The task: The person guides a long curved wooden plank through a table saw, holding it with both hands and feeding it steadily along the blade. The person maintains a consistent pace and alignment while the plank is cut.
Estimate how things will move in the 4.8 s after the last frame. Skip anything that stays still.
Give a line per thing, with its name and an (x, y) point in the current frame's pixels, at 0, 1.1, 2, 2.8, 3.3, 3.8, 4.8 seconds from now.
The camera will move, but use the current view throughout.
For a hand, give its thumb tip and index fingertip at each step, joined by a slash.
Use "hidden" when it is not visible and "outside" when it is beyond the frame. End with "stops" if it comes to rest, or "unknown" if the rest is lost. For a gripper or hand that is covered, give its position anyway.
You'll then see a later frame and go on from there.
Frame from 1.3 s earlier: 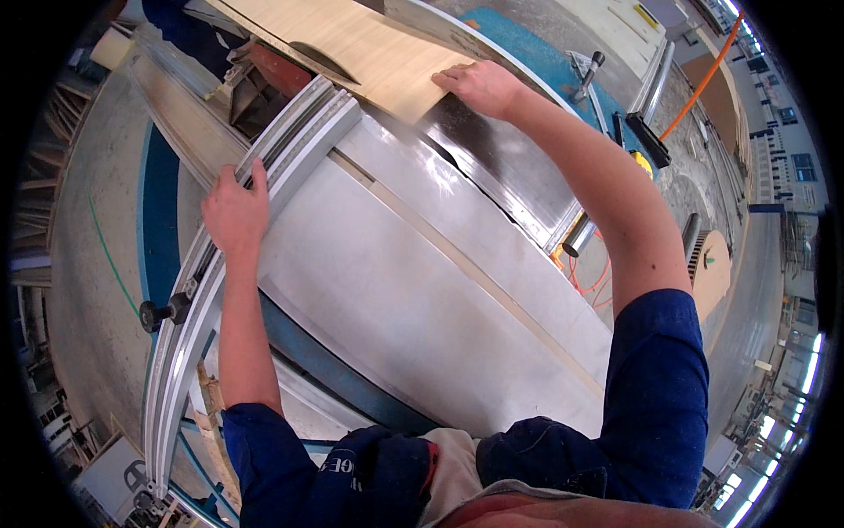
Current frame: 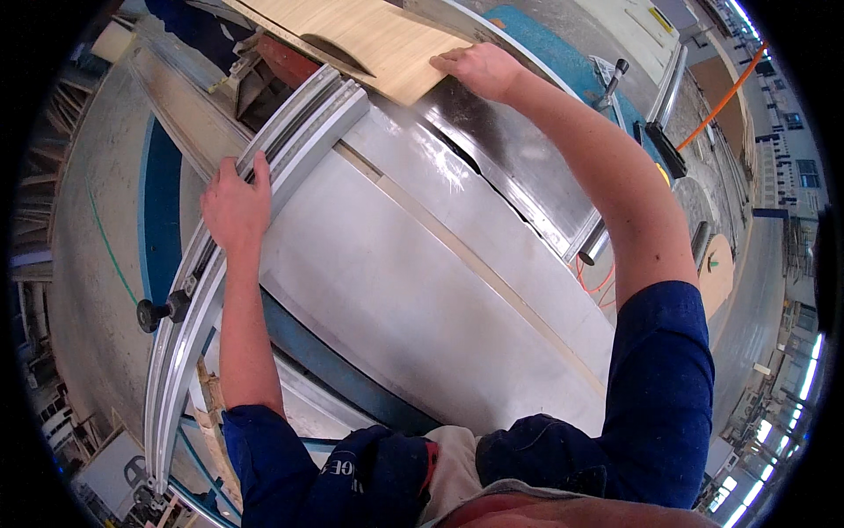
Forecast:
right hand: (458, 68)/(434, 56) (458, 62)/(429, 51) (452, 58)/(425, 48) (447, 55)/(416, 48) (448, 55)/(418, 47) (448, 54)/(414, 47) (442, 50)/(410, 44)

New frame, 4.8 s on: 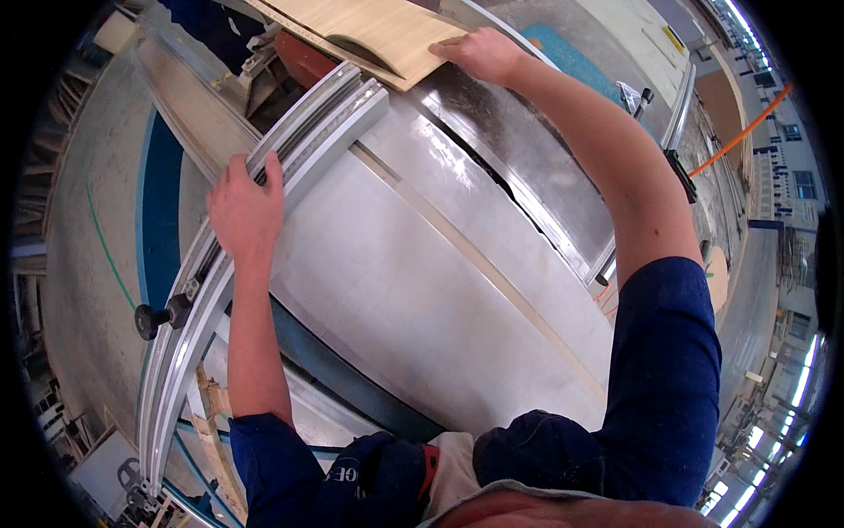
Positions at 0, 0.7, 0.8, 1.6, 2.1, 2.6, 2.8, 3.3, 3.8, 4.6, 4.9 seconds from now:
long curved wooden plank: (376, 28) (375, 24) (374, 25) (351, 11) (346, 7) outside outside hidden hidden hidden hidden
sliding saw table with aluminium crosscut fence: (220, 251) (220, 250) (220, 251) (221, 254) (223, 261) (222, 266) (223, 262) (241, 232) (201, 248) stops
left hand: (271, 155)/(244, 161) (272, 155)/(245, 162) (272, 155)/(245, 161) (271, 157)/(245, 161) (272, 161)/(247, 164) (273, 162)/(249, 165) (273, 160)/(249, 165) (285, 158)/(258, 150) (290, 430)/(266, 423) (330, 417)/(328, 416) (340, 433)/(338, 430)
right hand: (463, 55)/(430, 46) (459, 53)/(426, 43) (460, 52)/(427, 42) (436, 38)/(409, 31) (427, 20)/(408, 16) (430, 15)/(425, 16) (442, 10)/(437, 11) (637, 215)/(637, 213) (518, 434)/(516, 427) (407, 465)/(397, 454) outside

